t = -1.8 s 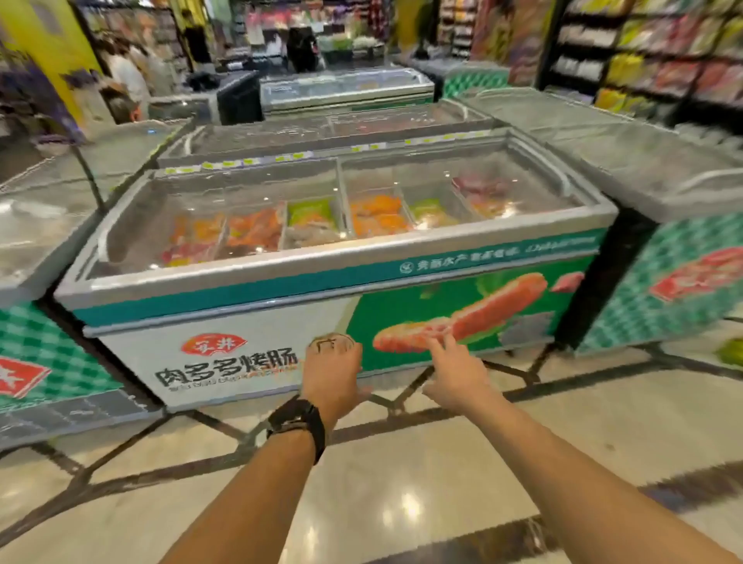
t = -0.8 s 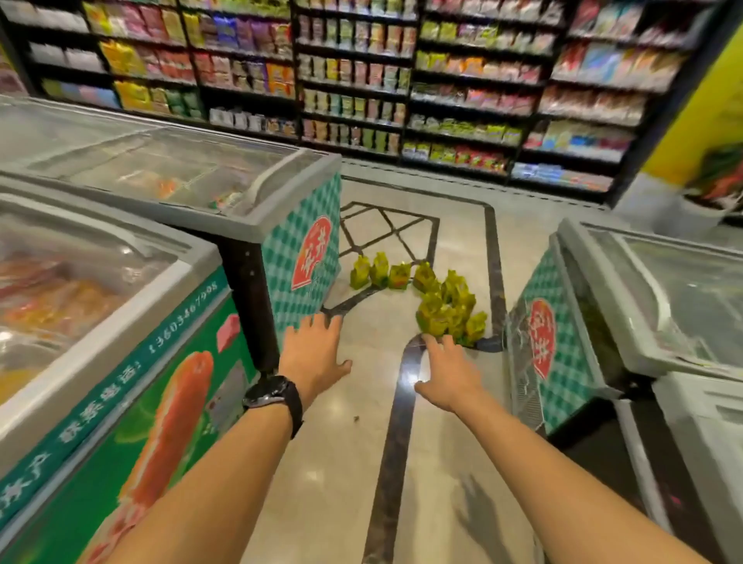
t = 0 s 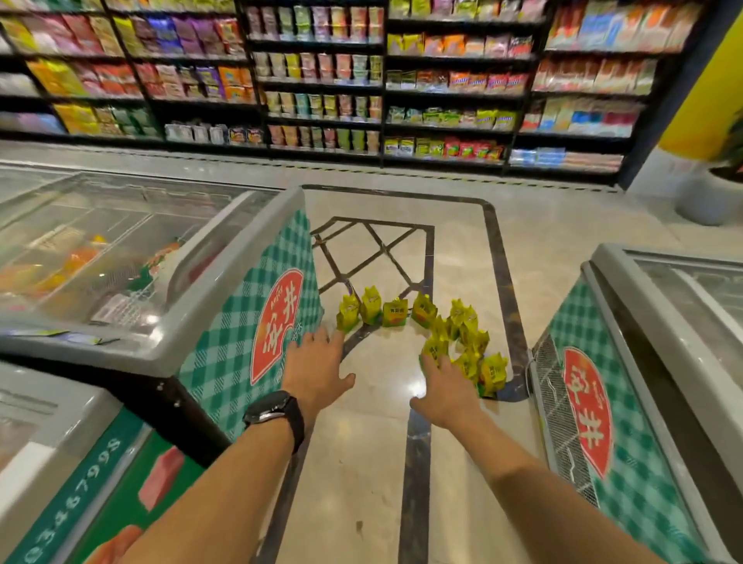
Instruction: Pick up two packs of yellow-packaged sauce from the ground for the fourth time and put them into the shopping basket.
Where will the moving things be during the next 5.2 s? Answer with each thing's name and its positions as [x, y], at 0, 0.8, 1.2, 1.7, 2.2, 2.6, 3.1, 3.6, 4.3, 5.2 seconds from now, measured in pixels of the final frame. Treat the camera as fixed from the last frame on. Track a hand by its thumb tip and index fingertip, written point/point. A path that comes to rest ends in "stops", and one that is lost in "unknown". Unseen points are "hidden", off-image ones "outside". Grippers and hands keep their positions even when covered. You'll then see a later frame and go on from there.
yellow soybean paste pouch: [348, 312] [348, 312] [348, 312] [348, 312] [349, 313] [347, 319] [347, 320] [343, 322] [344, 324] [346, 332]
yellow soybean paste pouch: [371, 306] [371, 306] [371, 306] [371, 306] [368, 307] [369, 309] [370, 307] [371, 320] [373, 325] [375, 327]
left hand: [357, 371]/[339, 332] [348, 255]/[339, 243] [357, 287]/[350, 280] [348, 308]/[340, 295] [348, 301]/[343, 297] [346, 301]/[342, 302] [344, 311]/[345, 307] [347, 310]/[345, 309] [350, 310]/[348, 310] [342, 332]/[341, 321]
right hand: [411, 397]/[422, 352] [369, 261]/[384, 246] [376, 281]/[385, 274] [364, 303]/[372, 293] [359, 299]/[371, 286] [360, 297]/[370, 284] [370, 301]/[370, 296] [376, 310]/[372, 309] [371, 317]/[372, 316] [373, 318]/[372, 316]

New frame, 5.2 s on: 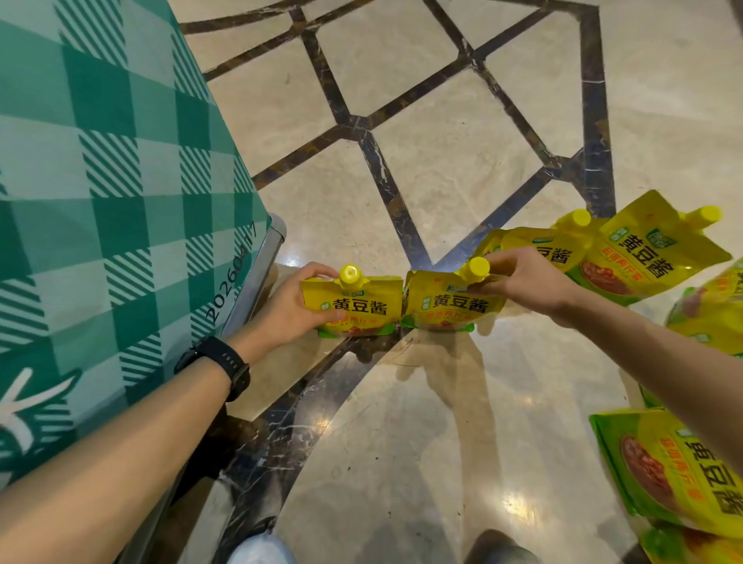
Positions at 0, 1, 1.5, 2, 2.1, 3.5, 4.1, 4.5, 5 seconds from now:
yellow soybean paste pouch: [354, 305] [354, 305] [350, 298] [358, 330] [359, 352] [358, 352] [368, 357] [479, 265] hidden
yellow soybean paste pouch: [450, 300] [457, 304] [454, 330] [458, 316] [458, 317] [447, 361] [461, 368] outside hidden
left hand: [340, 320]/[337, 282] [351, 329]/[347, 294] [346, 317]/[338, 288] [355, 345]/[350, 317] [357, 360]/[354, 333] [367, 366]/[361, 340] [384, 376]/[363, 350] unknown
right hand: [464, 290]/[458, 278] [469, 300]/[468, 294] [465, 352]/[459, 312] [466, 328]/[458, 296] [464, 328]/[457, 297] [443, 374]/[448, 351] [466, 380]/[463, 353] outside unknown

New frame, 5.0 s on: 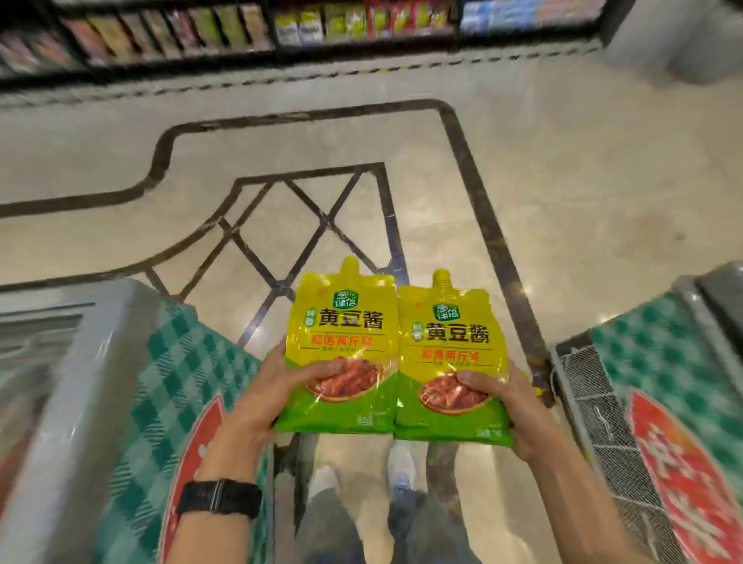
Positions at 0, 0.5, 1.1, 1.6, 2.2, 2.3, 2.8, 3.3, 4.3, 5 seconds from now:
yellow soybean paste pouch: [342, 351] [448, 375] outside hidden hidden hidden hidden hidden hidden hidden
yellow soybean paste pouch: [452, 364] [586, 454] outside hidden hidden hidden hidden hidden hidden hidden
left hand: [344, 384]/[339, 339] [442, 430]/[444, 345] outside unknown
right hand: [457, 391]/[455, 351] [585, 493]/[589, 425] outside unknown

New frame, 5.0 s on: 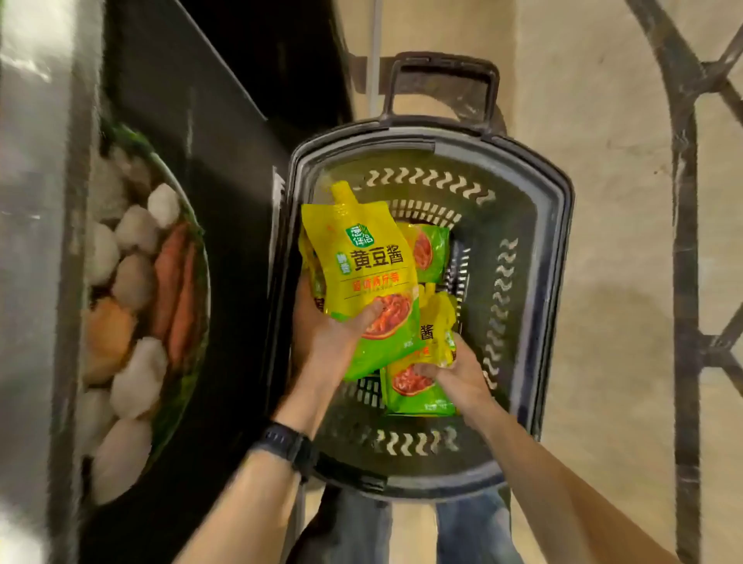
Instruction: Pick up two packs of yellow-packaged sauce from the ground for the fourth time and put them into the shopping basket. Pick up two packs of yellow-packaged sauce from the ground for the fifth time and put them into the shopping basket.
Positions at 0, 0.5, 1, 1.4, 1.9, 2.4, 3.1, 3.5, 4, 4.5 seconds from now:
yellow soybean paste pouch: [366, 283] [405, 255] [421, 251] [423, 251] [419, 252] [424, 254] stops
yellow soybean paste pouch: [420, 358] [431, 340] [446, 318] [422, 340] [425, 350] [421, 351] [417, 343] [415, 344] [415, 344] hidden
left hand: [381, 307]/[335, 273] [423, 260]/[373, 268] [442, 266]/[424, 268] [444, 262]/[438, 234] [456, 257]/[452, 227] [422, 270]/[422, 239] [376, 347]/[370, 315] [414, 379]/[407, 338] outside unknown
right hand: [410, 369]/[425, 334] [428, 350]/[452, 320] [415, 340]/[425, 302] [411, 338]/[419, 311] [412, 338]/[417, 316] [412, 348]/[421, 320] [413, 346]/[421, 316] [432, 379]/[449, 324] outside unknown

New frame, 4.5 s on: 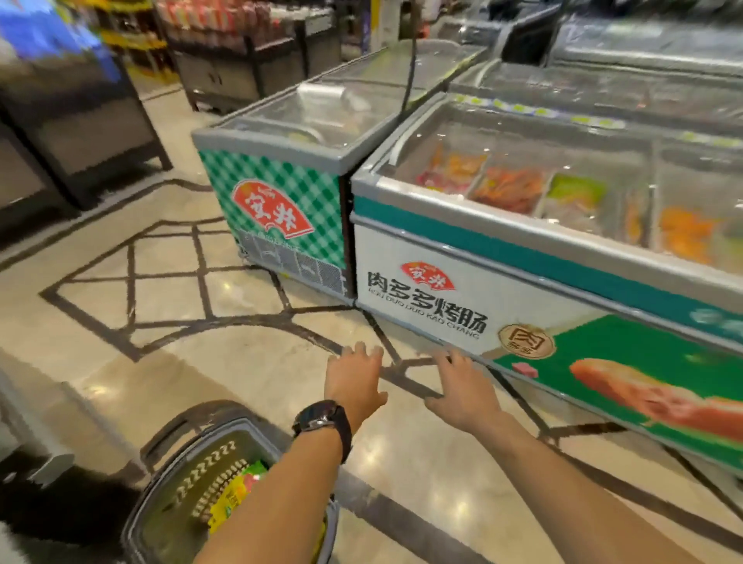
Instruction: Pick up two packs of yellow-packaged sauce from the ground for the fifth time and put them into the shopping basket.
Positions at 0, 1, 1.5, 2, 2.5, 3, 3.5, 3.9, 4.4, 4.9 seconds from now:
left hand: [388, 389]/[377, 350] outside unknown

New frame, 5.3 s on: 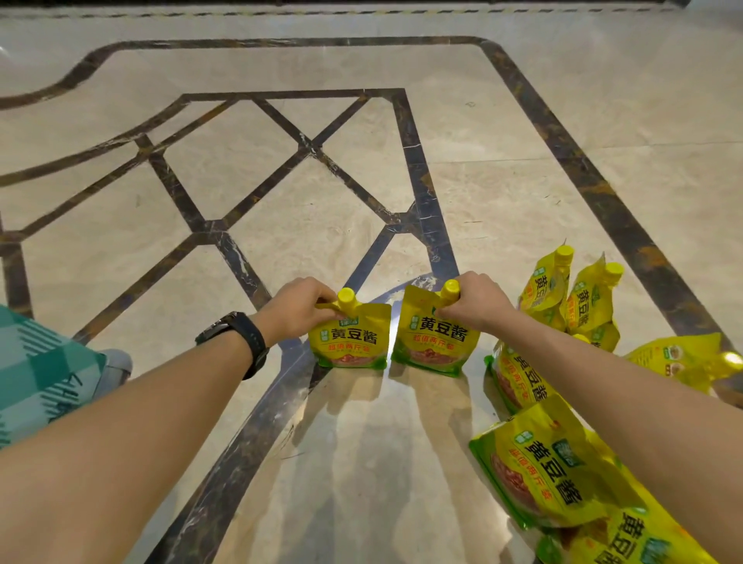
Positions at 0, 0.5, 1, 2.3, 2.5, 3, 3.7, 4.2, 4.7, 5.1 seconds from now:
yellow soybean paste pouch: [351, 334] [347, 339] [345, 342] [335, 372] [329, 378] [318, 385] [320, 383] [317, 383] [317, 388] [312, 401]
yellow soybean paste pouch: [435, 330] [436, 330] [435, 333] [434, 329] [431, 338] [396, 367] [397, 367] [397, 369] [398, 382] [404, 384]
left hand: [344, 314]/[336, 319] [336, 341]/[339, 321] [339, 359]/[333, 325] [338, 383]/[324, 372] [329, 396]/[315, 377] [316, 385]/[308, 377] [290, 361]/[302, 381] [322, 380]/[307, 380] [322, 392]/[307, 380] [318, 406]/[302, 387]
right hand: [437, 314]/[458, 307] [443, 316]/[456, 310] [442, 318]/[455, 314] [439, 310]/[455, 310] [433, 323]/[440, 313] [387, 328]/[393, 316] [393, 372]/[409, 361] [387, 373]/[400, 361] [390, 390]/[393, 374] [400, 390]/[397, 371]

